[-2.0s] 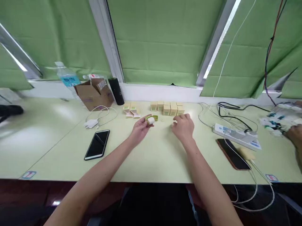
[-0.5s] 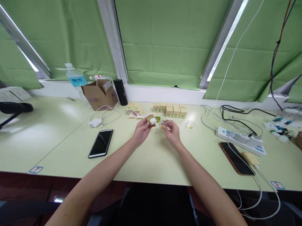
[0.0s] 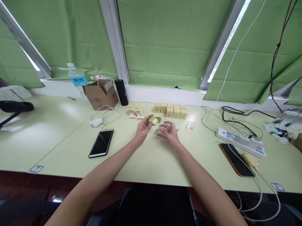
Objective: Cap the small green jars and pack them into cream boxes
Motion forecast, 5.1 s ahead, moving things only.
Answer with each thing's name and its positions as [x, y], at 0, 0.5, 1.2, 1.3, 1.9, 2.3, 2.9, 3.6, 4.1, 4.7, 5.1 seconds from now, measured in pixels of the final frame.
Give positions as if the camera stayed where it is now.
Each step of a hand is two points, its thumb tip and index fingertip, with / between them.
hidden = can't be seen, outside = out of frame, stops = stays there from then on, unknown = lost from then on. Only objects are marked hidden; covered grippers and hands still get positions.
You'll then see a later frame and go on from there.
green jar cap with white insert: [153, 121] [156, 123] [158, 127] [158, 127] [162, 125] [160, 126] [160, 126] [160, 129] [160, 132] stops
small cream cardboard box: [138, 110] [138, 110] [138, 110] [138, 110] [138, 110] [138, 110] [138, 110] [138, 110] [138, 110] [141, 118] [155, 114]
left hand: [153, 123]/[153, 116] [156, 128]/[157, 118] [158, 132]/[159, 119] [158, 132]/[159, 120] [161, 132]/[158, 121] [159, 128]/[159, 122] [158, 128]/[159, 124] [153, 127]/[154, 122] [142, 125]/[144, 126] [145, 124]/[149, 124] [155, 129]/[155, 131]
right hand: [160, 128]/[165, 123] [162, 127]/[159, 125] [162, 127]/[157, 128] [162, 127]/[157, 128] [160, 128]/[162, 123] [160, 128]/[163, 123] [161, 128]/[161, 124] [159, 133]/[162, 128] [160, 137]/[162, 131] [162, 130]/[163, 125] [163, 130]/[163, 116]

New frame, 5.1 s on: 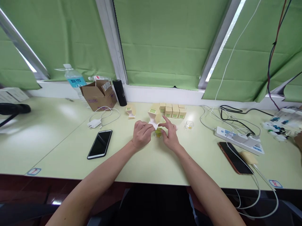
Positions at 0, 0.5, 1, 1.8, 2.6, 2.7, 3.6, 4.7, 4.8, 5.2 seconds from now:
small cream cardboard box: [154, 114] [161, 117] [161, 120] [160, 122] [158, 123] [157, 123] [156, 122] [147, 117] [146, 119] [147, 126]
left hand: [154, 129]/[154, 131] [158, 136]/[157, 138] [151, 127]/[152, 120] [155, 129]/[158, 121] [156, 130]/[156, 118] [155, 130]/[155, 118] [154, 126]/[153, 120] [147, 121]/[140, 114] [146, 123]/[141, 114] [144, 128]/[145, 115]
right hand: [162, 130]/[162, 116] [165, 131]/[162, 116] [164, 133]/[164, 120] [161, 127]/[162, 121] [162, 127]/[161, 120] [161, 128]/[160, 121] [159, 131]/[158, 122] [159, 132]/[159, 120] [160, 133]/[160, 123] [159, 136]/[159, 130]

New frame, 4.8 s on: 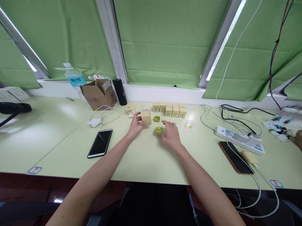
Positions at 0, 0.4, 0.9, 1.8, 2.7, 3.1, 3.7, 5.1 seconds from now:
green jar cap with white insert: [159, 131] [159, 131] [160, 130] [163, 125] [159, 128] [159, 129] [158, 131] [158, 131]
small cream cardboard box: [146, 118] [147, 126] [150, 125] [160, 133] stops
left hand: [146, 123]/[141, 114] [144, 127]/[145, 114] [149, 127]/[147, 117] [158, 135]/[156, 129] [157, 134]/[155, 128] [158, 134]/[156, 128] [159, 135]/[159, 124] [157, 126]/[154, 122]
right hand: [160, 133]/[160, 122] [159, 135]/[159, 130] [161, 135]/[160, 128] [163, 130]/[161, 121] [162, 129]/[158, 128] [163, 126]/[161, 127] [162, 129]/[159, 129] [162, 128]/[163, 125]

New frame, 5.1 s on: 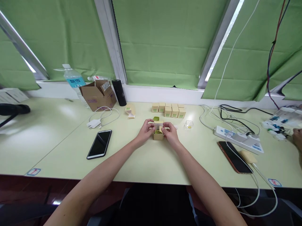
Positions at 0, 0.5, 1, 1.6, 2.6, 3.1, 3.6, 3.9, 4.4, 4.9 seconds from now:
small cream cardboard box: [158, 134] [158, 134] [158, 134] [158, 135] [157, 133] [158, 131] [158, 131] [155, 127] [159, 108] [161, 110]
left hand: [157, 127]/[154, 123] [158, 130]/[156, 128] [156, 130]/[155, 130] [155, 133]/[155, 134] [148, 130]/[151, 126] [148, 129]/[151, 125] [155, 135]/[156, 121] [153, 129]/[154, 119] [155, 110]/[156, 103] [159, 115]/[159, 107]
right hand: [161, 128]/[162, 126] [161, 130]/[162, 128] [162, 130]/[162, 129] [162, 134]/[161, 135] [166, 125]/[165, 131] [166, 125]/[166, 130] [168, 124]/[167, 129] [168, 125]/[166, 129] [166, 126]/[165, 130] [165, 126]/[163, 130]

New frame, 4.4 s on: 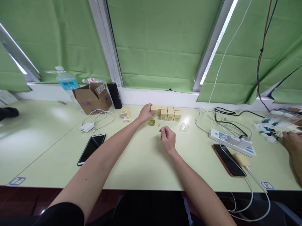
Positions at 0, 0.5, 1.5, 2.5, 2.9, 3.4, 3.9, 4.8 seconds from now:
green jar cap: [151, 122] [151, 122] [152, 123] [151, 128] [148, 125] [152, 126] [151, 128] [153, 131]
tiny pale yellow ring: [159, 125] [159, 125] [159, 125] [159, 126] [159, 126] [163, 128] [158, 133] [155, 131]
left hand: [152, 113]/[153, 106] [156, 117]/[156, 110] [149, 128]/[153, 123] [152, 132]/[152, 127] [149, 128]/[149, 122] [153, 130]/[154, 123] [153, 132]/[153, 125] [155, 134]/[155, 126]
right hand: [162, 129]/[160, 134] [161, 129]/[159, 134] [154, 142]/[153, 143] [162, 127]/[160, 128] [161, 126]/[158, 127] [164, 124]/[166, 125] [160, 128]/[160, 127] [161, 131]/[157, 130]

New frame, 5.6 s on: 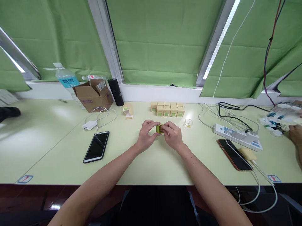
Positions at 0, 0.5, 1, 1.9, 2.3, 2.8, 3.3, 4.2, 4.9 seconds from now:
green jar cap: [159, 129] [157, 124] [158, 125] [159, 126] [161, 124] [158, 126] [158, 126] [158, 125] [152, 121]
tiny pale yellow ring: [158, 125] [157, 125] [159, 125] hidden hidden [158, 126] hidden hidden [152, 121]
left hand: [160, 132]/[160, 125] [157, 128]/[156, 120] [160, 129]/[158, 120] [156, 127]/[156, 128] [153, 124]/[152, 124] [158, 131]/[158, 122] [158, 130]/[157, 121] [158, 129]/[158, 121] [154, 126]/[150, 119]
right hand: [164, 128]/[158, 129] [163, 129]/[161, 124] [159, 130]/[163, 118] [159, 132]/[162, 124] [161, 129]/[163, 121] [160, 131]/[157, 126] [160, 130]/[154, 126] [161, 129]/[155, 127] [173, 125]/[172, 116]

